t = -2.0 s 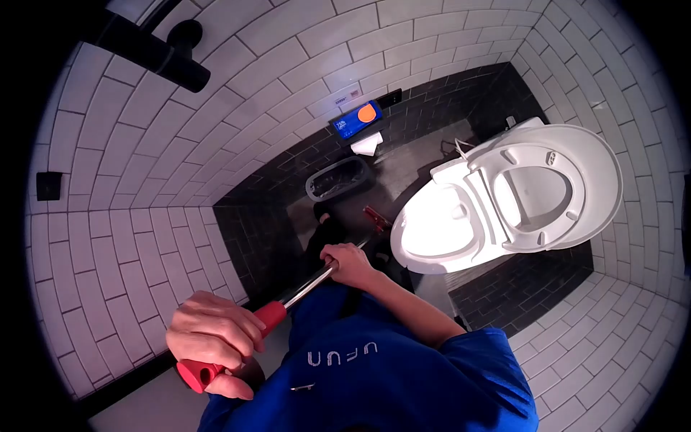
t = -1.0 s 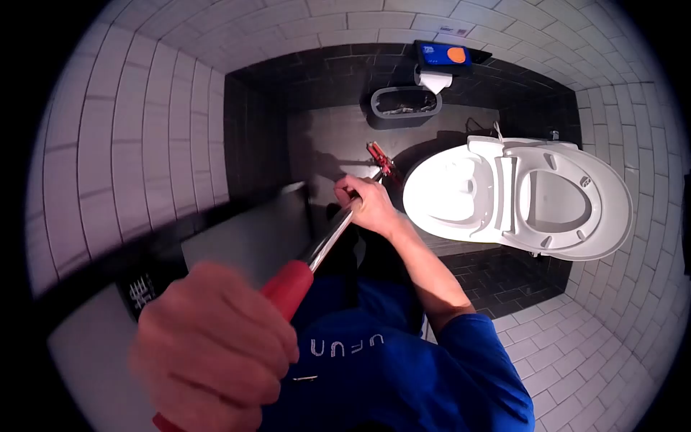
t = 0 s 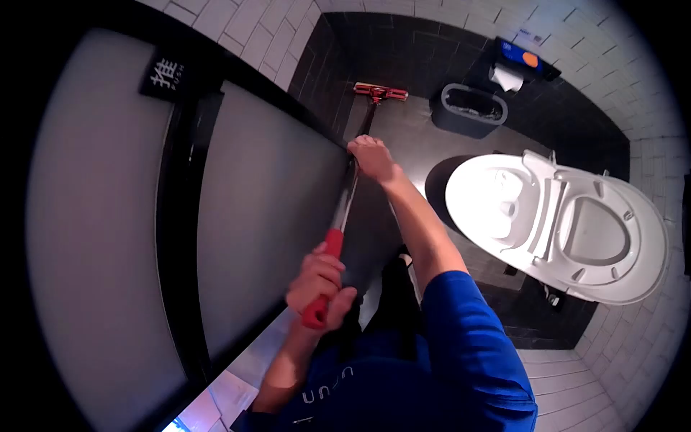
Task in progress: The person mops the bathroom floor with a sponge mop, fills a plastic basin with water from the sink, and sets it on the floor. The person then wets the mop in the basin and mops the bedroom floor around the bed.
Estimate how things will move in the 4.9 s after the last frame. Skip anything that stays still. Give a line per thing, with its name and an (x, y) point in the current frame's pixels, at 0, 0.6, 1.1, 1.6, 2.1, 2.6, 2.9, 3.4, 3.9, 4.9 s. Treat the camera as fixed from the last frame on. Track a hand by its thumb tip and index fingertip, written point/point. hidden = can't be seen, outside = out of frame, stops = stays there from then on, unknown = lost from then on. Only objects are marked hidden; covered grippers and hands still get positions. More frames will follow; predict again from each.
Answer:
red sponge mop with metal pole: (345, 200) (273, 392) (334, 373) (284, 418) (259, 384) (270, 425) (292, 407) (223, 396) (237, 406) (202, 376)
left hand: (355, 293)/(337, 296) outside outside/(291, 431) outside (205, 415)/(205, 414) outside (251, 426)/(245, 422) (159, 411)/(161, 405) (203, 426)/(199, 421) (165, 390)/(161, 385)
right hand: (354, 167)/(351, 152) (292, 352)/(298, 354) (354, 328)/(362, 329) (289, 392)/(294, 392) (276, 360)/(278, 361) (286, 402)/(291, 405) (317, 388)/(320, 390) (235, 375)/(238, 377) (252, 384)/(251, 386) (227, 361)/(230, 360)

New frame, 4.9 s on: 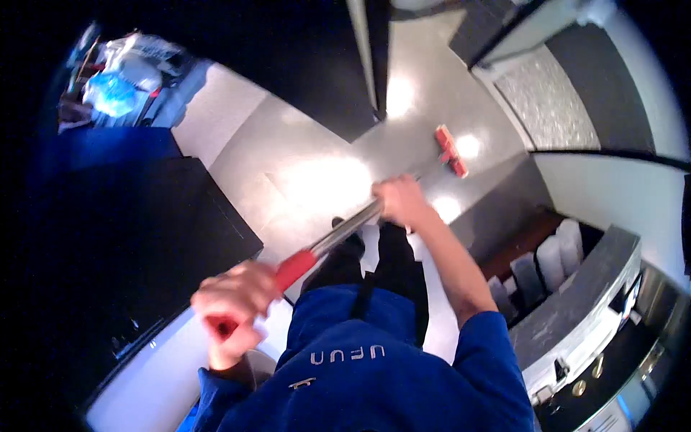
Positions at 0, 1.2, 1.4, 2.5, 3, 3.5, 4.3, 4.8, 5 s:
red sponge mop with metal pole: (356, 221) (269, 365) (298, 389) (395, 411) (555, 407) (543, 389) (556, 360) (538, 397) (541, 396)
left hand: (273, 329)/(253, 328) outside outside outside (605, 425)/(603, 416) (609, 355)/(608, 358) (576, 385)/(576, 374) (602, 375)/(603, 371) (626, 345)/(626, 343)
right hand: (381, 206)/(383, 200) (316, 338)/(309, 341) (347, 354)/(339, 358) (405, 334)/(400, 338) (529, 330)/(529, 341) (510, 345)/(498, 353) (520, 323)/(513, 329) (504, 357)/(494, 370) (511, 356)/(498, 363)

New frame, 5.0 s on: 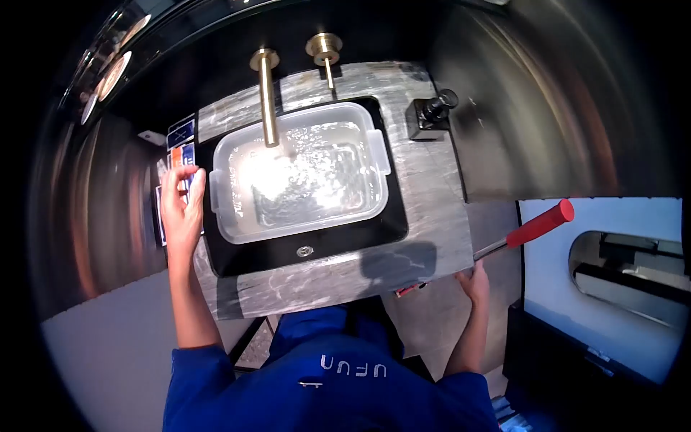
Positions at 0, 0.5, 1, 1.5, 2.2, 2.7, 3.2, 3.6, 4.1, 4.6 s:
red sponge mop with metal pole: (488, 251) (421, 268) stops
clear plastic basin: (299, 173) (299, 173) (299, 181) (308, 189) (322, 182) (317, 187) (338, 187) (361, 189) (384, 204) (413, 274)
left hand: (199, 174)/(195, 172) (225, 185)/(222, 184) (210, 186)/(219, 192) (215, 186)/(222, 193) (227, 184)/(236, 187) (223, 185)/(234, 185) (236, 179)/(251, 178) (255, 169)/(271, 170) (276, 168)/(288, 170) (306, 203)/(322, 189)
right hand: (460, 269)/(472, 259) (369, 153)/(378, 160) (383, 150)/(388, 178) (395, 152)/(389, 172) (403, 135)/(399, 159) (405, 138)/(401, 165) (433, 142)/(425, 172) (474, 151)/(459, 181) (515, 209)/(490, 226) (510, 347)/(490, 353)

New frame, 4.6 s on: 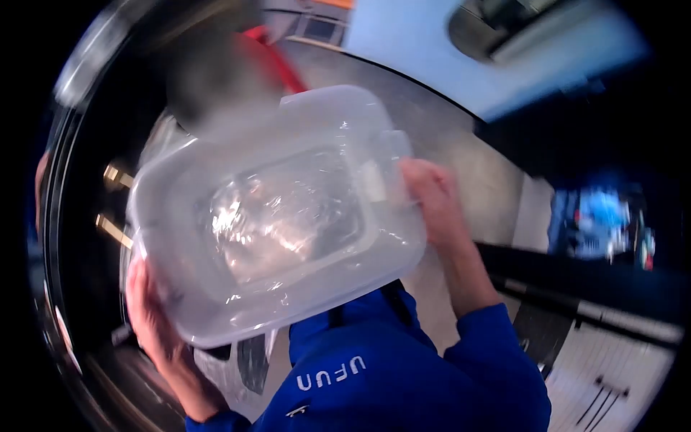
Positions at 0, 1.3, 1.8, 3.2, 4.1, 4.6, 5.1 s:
red sponge mop with metal pole: (279, 67) (279, 67) (279, 67) (317, 154) (449, 194) (465, 250) (449, 233)
clear plastic basin: (275, 216) (459, 201) (456, 211) stops
left hand: (134, 268)/(143, 250) (435, 190)/(430, 190) (405, 211)/(398, 209) (416, 170)/(412, 181) (485, 188)/(482, 184) (530, 235)/(526, 228) (535, 233)/(524, 215)
right hand: (408, 163)/(402, 191) (475, 218)/(470, 221) (450, 243)/(448, 245) (415, 264)/(415, 264) (505, 343)/(504, 343) (531, 400)/(530, 400) (512, 406)/(510, 407)

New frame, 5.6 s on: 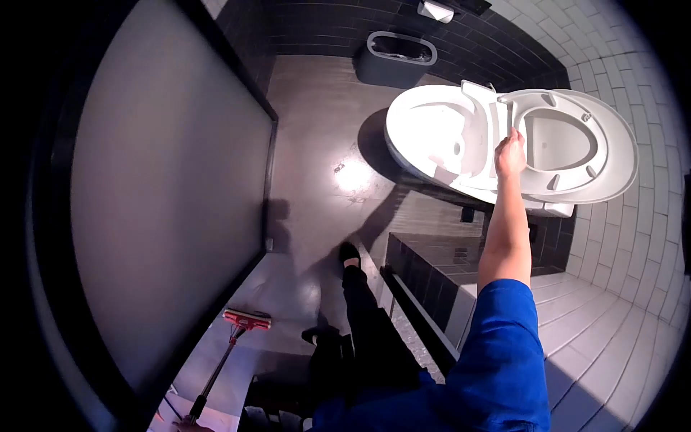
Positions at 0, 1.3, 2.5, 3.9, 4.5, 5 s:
red sponge mop with metal pole: (214, 378) outside outside outside outside outside
left hand: (176, 423)/(173, 419) outside outside outside outside unknown
right hand: (507, 138)/(511, 126) outside outside outside (309, 413)/(308, 414) outside

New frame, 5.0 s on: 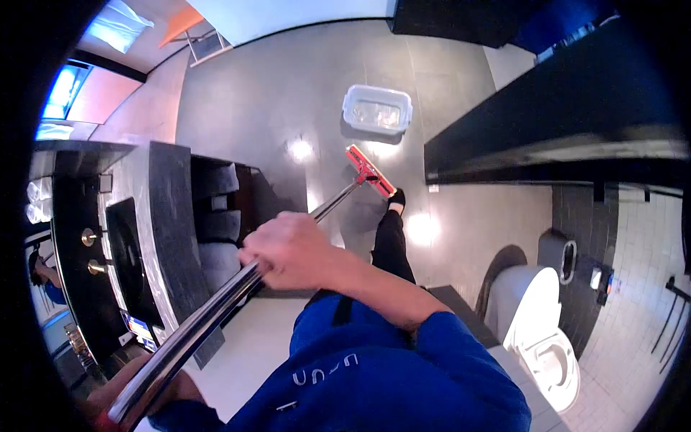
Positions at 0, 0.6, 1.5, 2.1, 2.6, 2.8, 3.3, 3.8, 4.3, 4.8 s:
red sponge mop with metal pole: (246, 281) (292, 59) (308, 96) (313, 127) (301, 124) (301, 129) (292, 111) (260, 73) hidden (106, 69)
right hand: (249, 257)/(265, 258) (289, 101)/(299, 96) (329, 101)/(328, 106) (360, 96)/(368, 105) (355, 86)/(362, 96) (358, 95)/(366, 103) (356, 83)/(365, 91) (367, 63)/(377, 74) (196, 12)/(194, 5) (135, 77)/(135, 76)

